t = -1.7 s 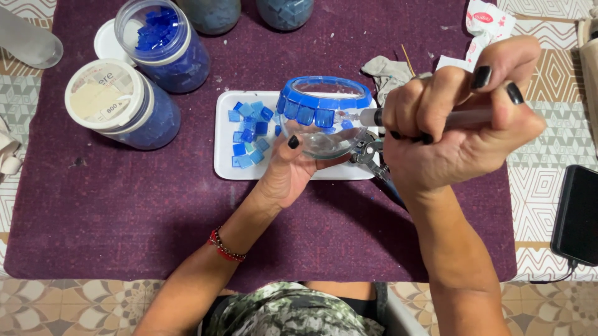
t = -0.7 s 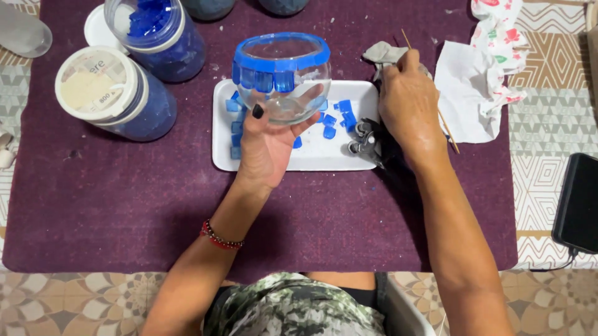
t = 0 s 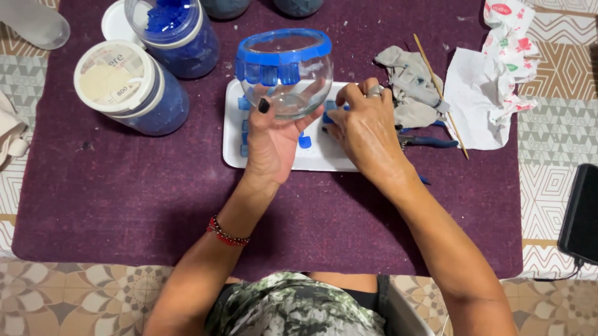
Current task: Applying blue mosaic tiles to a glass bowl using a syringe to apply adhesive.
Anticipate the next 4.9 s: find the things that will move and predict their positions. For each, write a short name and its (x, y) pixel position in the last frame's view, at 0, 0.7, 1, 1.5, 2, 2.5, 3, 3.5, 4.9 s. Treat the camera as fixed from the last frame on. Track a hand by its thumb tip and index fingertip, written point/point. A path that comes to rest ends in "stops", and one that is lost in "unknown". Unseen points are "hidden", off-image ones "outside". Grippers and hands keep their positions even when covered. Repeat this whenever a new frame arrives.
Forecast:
glass bowl with blue mosaic rim: (284, 74) (299, 79) (324, 93) (328, 96) stops
blue square mosaic tile: (329, 117) (353, 76) (379, 102) (357, 110) stops
left hand: (266, 98)/(274, 88) (280, 106)/(289, 90) (308, 123)/(319, 82) (305, 121)/(316, 80) stops
right hand: (332, 127)/(331, 121) (373, 84)/(366, 80) (399, 103)/(400, 108) (380, 106)/(399, 136) (365, 106)/(369, 132) (360, 114)/(363, 123) (363, 118)/(362, 122) (366, 119)/(361, 123) (358, 153)/(362, 117)

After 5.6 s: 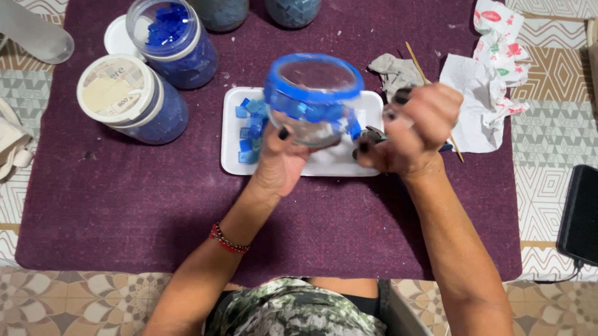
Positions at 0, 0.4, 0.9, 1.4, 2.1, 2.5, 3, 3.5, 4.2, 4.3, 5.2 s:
glass bowl with blue mosaic rim: (313, 99) (266, 77) (281, 82) (295, 92) (295, 91) (319, 102) (332, 108) (336, 110) (338, 111) (339, 111) (280, 81)
adhesive syringe: (405, 99) (405, 99) (405, 99) hidden hidden (423, 66) (471, 125) (440, 127) (441, 127) (442, 126) (421, 95)
blue square mosaic tile: (334, 113) (284, 85) (302, 86) (302, 89) (300, 94) (325, 105) (344, 115) (352, 119) (355, 120) (356, 120) (278, 76)
blue square mosaic tile: hidden (300, 149) (300, 149) (365, 79) (318, 143) stops
left hand: (287, 128)/(296, 102) (250, 117)/(271, 67) (260, 111)/(275, 85) (260, 108)/(288, 101) (270, 118)/(294, 98) (289, 125)/(315, 115) (301, 130)/(322, 134) (313, 131)/(323, 135) (316, 134)/(332, 134) (315, 133)/(324, 130) (251, 107)/(292, 82)
right hand: (355, 154)/(380, 117) (331, 127)/(331, 118) (306, 150)/(305, 147) (375, 82)/(367, 76) (383, 89)/(371, 81) (430, 89)/(411, 47) (587, 132)/(483, 140) (524, 127)/(478, 119) (522, 121)/(478, 115) (522, 121)/(478, 112) (378, 83)/(391, 84)

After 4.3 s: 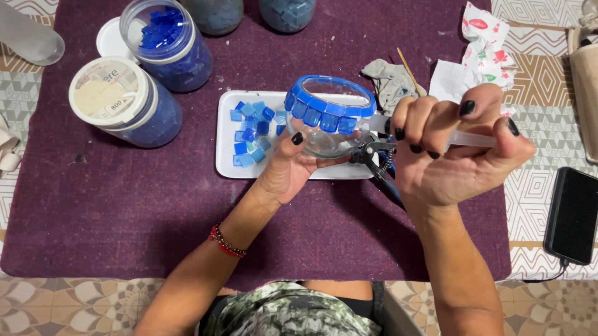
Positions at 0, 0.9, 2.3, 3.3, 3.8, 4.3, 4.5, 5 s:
glass bowl with blue mosaic rim: (330, 116) (272, 86) (308, 105) (311, 107) stops
adhesive syringe: (428, 132) (410, 100) (400, 101) stops
blue square mosaic tile: (347, 125) (270, 82) (317, 113) (321, 119) (321, 121) stops
blue square mosaic tile: (310, 147) (310, 147) (366, 118) (337, 120) stops
left hand: (307, 138)/(316, 135) (243, 112)/(284, 87) (273, 126)/(302, 110) (276, 118)/(310, 119) (275, 122)/(313, 106) (277, 121)/(311, 102) stops
right hand: (503, 127)/(463, 119) (369, 88)/(381, 90) (372, 129)/(376, 129) (347, 128)/(343, 139) (344, 135)/(346, 133) (343, 129)/(345, 131) (344, 128)/(345, 131) (343, 134)/(344, 134)

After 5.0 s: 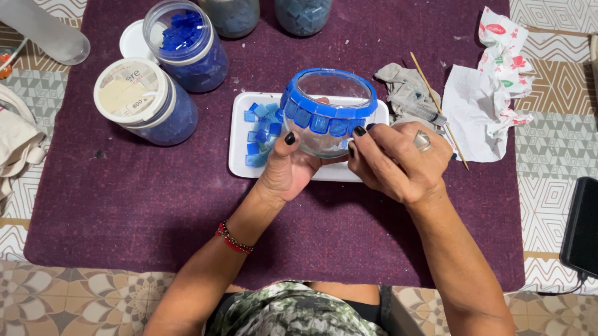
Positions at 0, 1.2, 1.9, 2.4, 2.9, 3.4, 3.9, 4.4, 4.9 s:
blue square mosaic tile: (339, 127) (340, 132) (328, 123) (343, 130) (339, 131) (342, 132) (342, 125) (346, 126) (351, 122)
blue square mosaic tile: (357, 125) (358, 132) (343, 131) (359, 136) (358, 137) (358, 137) (358, 126) (362, 123) (364, 118)
left hand: (295, 125)/(327, 104) (297, 128)/(326, 104) (314, 132)/(324, 93) (310, 134)/(321, 103) (317, 130)/(329, 90) (317, 128)/(328, 89) (318, 131)/(311, 87) (326, 145)/(302, 89) (332, 147)/(300, 99)
right hand: (358, 138)/(359, 138) (364, 141)/(363, 134) (333, 185)/(336, 134) (331, 185)/(341, 142) (336, 183)/(339, 134) (337, 183)/(355, 136) (360, 163)/(360, 128) (355, 165)/(354, 133) (348, 163)/(347, 135)

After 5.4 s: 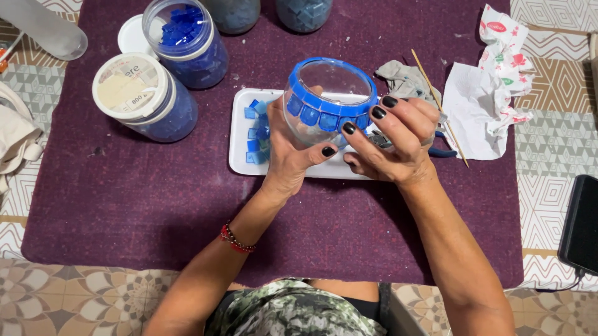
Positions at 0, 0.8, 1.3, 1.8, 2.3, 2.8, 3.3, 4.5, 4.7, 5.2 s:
blue square mosaic tile: (347, 122) hidden hidden hidden (358, 123) (354, 120) (350, 116) (336, 114) stops
blue square mosaic tile: (362, 120) hidden hidden hidden hidden hidden (365, 113) (353, 112) stops
left hand: (335, 148)/(295, 97) (336, 144)/(278, 94) (343, 142)/(277, 93) (348, 140)/(279, 91) (340, 148)/(287, 94) (340, 145)/(286, 98) (337, 143)/(288, 99) (339, 138)/(299, 100) (337, 136)/(299, 96) (314, 124)/(306, 86)
right hand: (348, 161)/(347, 131) (342, 167)/(339, 138) (339, 163)/(332, 132) (337, 175)/(327, 140) (375, 173)/(386, 122) (347, 167)/(339, 130) (356, 168)/(352, 131) (358, 161)/(357, 128) (355, 160)/(356, 127) (358, 159)/(356, 119)

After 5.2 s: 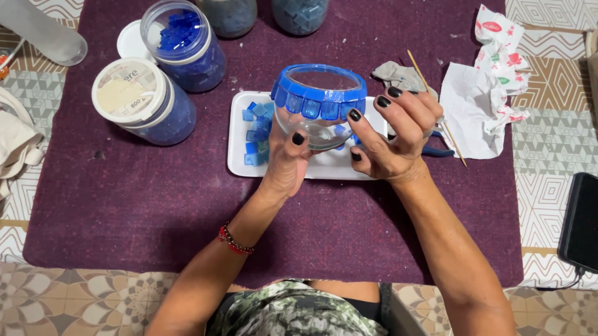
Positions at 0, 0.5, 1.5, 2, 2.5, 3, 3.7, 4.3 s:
glass bowl with blue mosaic rim: (320, 105) (320, 106) (331, 109) (330, 108) (332, 109) (327, 106) (314, 103) (315, 103)
blue square mosaic tile: (330, 111) (336, 114) (351, 125) (351, 124) (353, 126) (354, 126) (337, 128) (338, 128)
blue square mosaic tile: (347, 110) (353, 113) hidden hidden hidden (367, 120) (352, 122) (353, 122)
left hand: (309, 125)/(302, 88) (315, 130)/(301, 92) (322, 143)/(305, 104) (328, 142)/(305, 98) (331, 146)/(307, 103) (331, 147)/(300, 100) (336, 151)/(274, 94) (337, 155)/(276, 95)
right hand: (353, 159)/(351, 120) (348, 161)/(353, 120) (351, 149)/(353, 123) (353, 141)/(351, 122) (350, 150)/(349, 119) (359, 155)/(375, 114) (353, 135)/(350, 126) (351, 137)/(351, 127)

